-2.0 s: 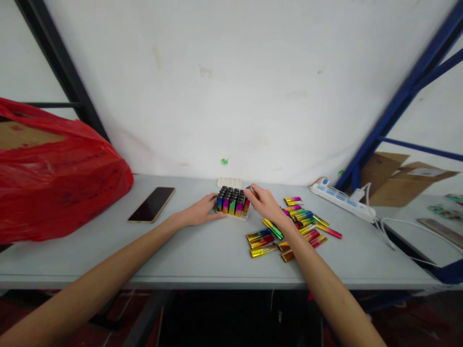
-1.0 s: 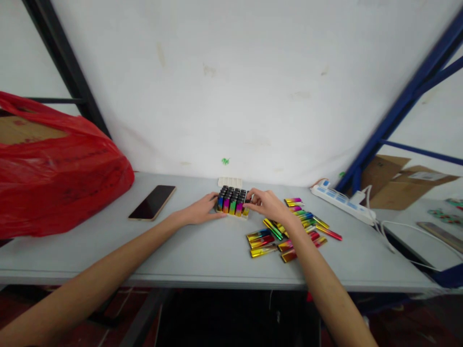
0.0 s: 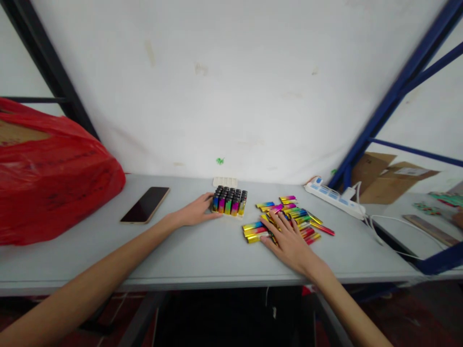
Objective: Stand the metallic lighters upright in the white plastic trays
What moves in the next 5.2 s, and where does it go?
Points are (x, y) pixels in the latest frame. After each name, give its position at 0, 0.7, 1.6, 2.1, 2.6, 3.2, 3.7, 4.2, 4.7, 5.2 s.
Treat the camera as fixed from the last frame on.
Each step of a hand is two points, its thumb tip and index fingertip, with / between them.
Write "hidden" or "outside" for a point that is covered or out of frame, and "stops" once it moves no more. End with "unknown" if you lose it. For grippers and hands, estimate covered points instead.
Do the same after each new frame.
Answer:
white plastic tray full of lighters: (229, 209) (229, 209) (228, 208) (227, 209) (228, 209) (228, 209) (228, 209) (229, 210) (242, 202) (250, 196)
pink and gold metallic lighter: (276, 208) (273, 202) (255, 192) (256, 198) (252, 194) (244, 207) (243, 209) (261, 193) stops
left hand: (222, 215)/(221, 201) (222, 215)/(221, 203) (222, 215)/(221, 203) (223, 216)/(223, 203) (223, 216)/(223, 203) (222, 216)/(223, 201) (222, 215)/(222, 201) (222, 216)/(222, 201) (234, 209)/(232, 193) (243, 202)/(237, 182)
right hand: (262, 240)/(259, 221) (266, 204)/(271, 196) (251, 184)/(250, 189) (252, 187)/(259, 201) (248, 190)/(249, 196) (235, 210)/(249, 210) (236, 208)/(251, 211) (248, 193)/(256, 205) (260, 200)/(258, 195) (265, 205)/(261, 199)

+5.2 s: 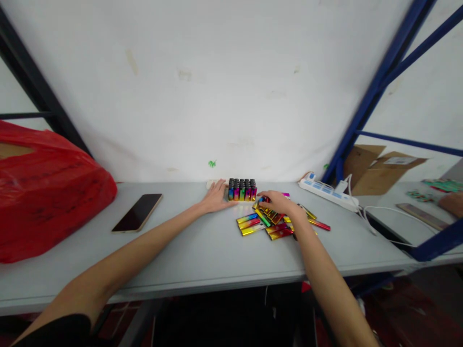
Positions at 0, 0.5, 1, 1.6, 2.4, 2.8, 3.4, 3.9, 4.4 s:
white plastic slotted tray: (215, 185) (209, 203) (230, 212) (233, 207) (235, 205) (237, 208) (231, 210) (232, 212) (237, 210)
blue and gold metallic lighter: (260, 200) (256, 204) (253, 201) (253, 198) (253, 189) (254, 192) (234, 199) (228, 198) (224, 196)
left hand: (237, 203)/(230, 183) (202, 214)/(208, 207) (218, 222)/(227, 218) (227, 215)/(227, 202) (227, 215)/(222, 203) (229, 219)/(225, 205) stops
right hand: (260, 204)/(255, 199) (259, 205)/(256, 202) (258, 202)/(256, 202) (255, 196)/(255, 196) (248, 184)/(252, 192) (245, 186)/(255, 199) (228, 195)/(238, 203) (222, 200)/(230, 203) (249, 225)/(251, 222)

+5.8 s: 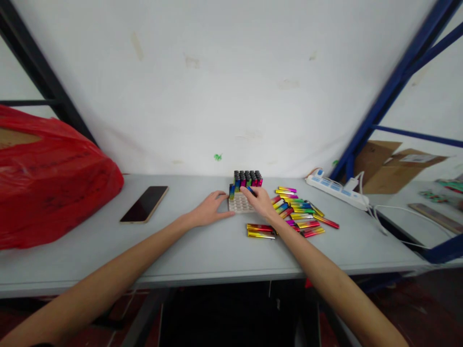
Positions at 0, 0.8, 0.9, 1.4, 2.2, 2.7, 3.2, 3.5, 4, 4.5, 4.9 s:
blue and gold metallic lighter: (250, 190) (239, 197) (238, 195) (233, 194) stops
gold metallic lighter: (283, 192) (283, 192) (283, 192) (283, 192) (279, 191) (279, 192) (277, 179) (262, 180) (262, 187) (256, 188) (254, 186)
right hand: (239, 186)/(250, 199) (232, 194)/(239, 201) (232, 194)/(238, 200) (227, 197)/(234, 196) (277, 185)/(275, 186) (282, 194)/(280, 195) (274, 180)/(277, 181) (260, 177)/(267, 183) (257, 178)/(254, 182) (250, 182)/(261, 195) (248, 182)/(255, 195)

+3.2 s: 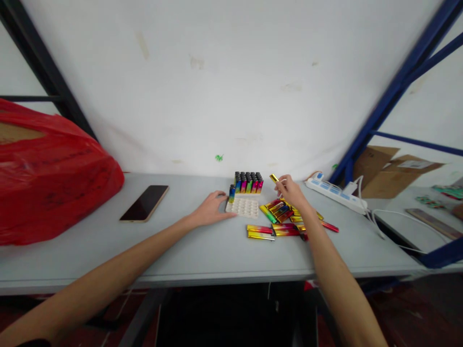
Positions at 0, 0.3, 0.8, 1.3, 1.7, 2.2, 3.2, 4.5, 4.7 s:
gold metallic lighter: (277, 181) (262, 182) (263, 188) (257, 189) (254, 188) (239, 201) (231, 197) stops
magenta and gold metallic lighter: (287, 191) (287, 191) (287, 191) (287, 191) (287, 191) (287, 191) (283, 189) (249, 194) (249, 196)
right hand: (274, 182)/(277, 183) (261, 178)/(267, 184) (258, 180)/(255, 184) (250, 183)/(261, 196) (249, 183)/(255, 196) (235, 195)/(246, 204) (283, 184)/(280, 180) (244, 187)/(248, 194) (240, 191)/(248, 199)

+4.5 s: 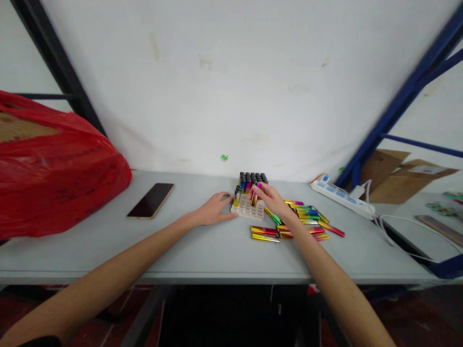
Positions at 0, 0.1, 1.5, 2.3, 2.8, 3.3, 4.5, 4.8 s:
magenta and gold metallic lighter: (255, 195) (255, 197) (244, 199) (238, 202) stops
pink and gold metallic lighter: hidden hidden (295, 202) (295, 202) (295, 202) (294, 201) (262, 192) (263, 190)
right hand: (250, 187)/(253, 195) (246, 192)/(253, 199) (242, 195)/(250, 203) (235, 201)/(241, 204) (231, 203)/(239, 204) (287, 198)/(286, 197) (259, 184)/(258, 195) (252, 186)/(260, 198)

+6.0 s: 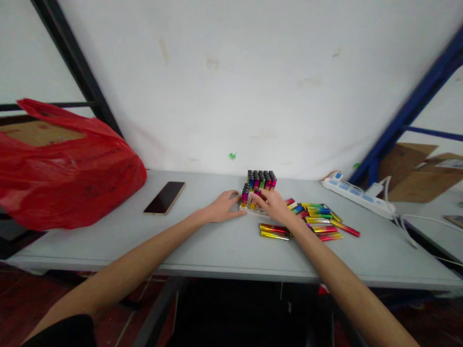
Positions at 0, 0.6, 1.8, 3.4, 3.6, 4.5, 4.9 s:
pink and gold metallic lighter: (255, 200) (245, 201) (240, 203) stops
red and gold metallic lighter: hidden (285, 204) (286, 201) (272, 187) (275, 191) (254, 196) (251, 195)
right hand: (248, 194)/(257, 203) (239, 206)/(242, 205) (282, 204)/(278, 200) (265, 181)/(271, 198) (265, 184)/(271, 200) (249, 195)/(252, 199) (250, 198)/(252, 199)

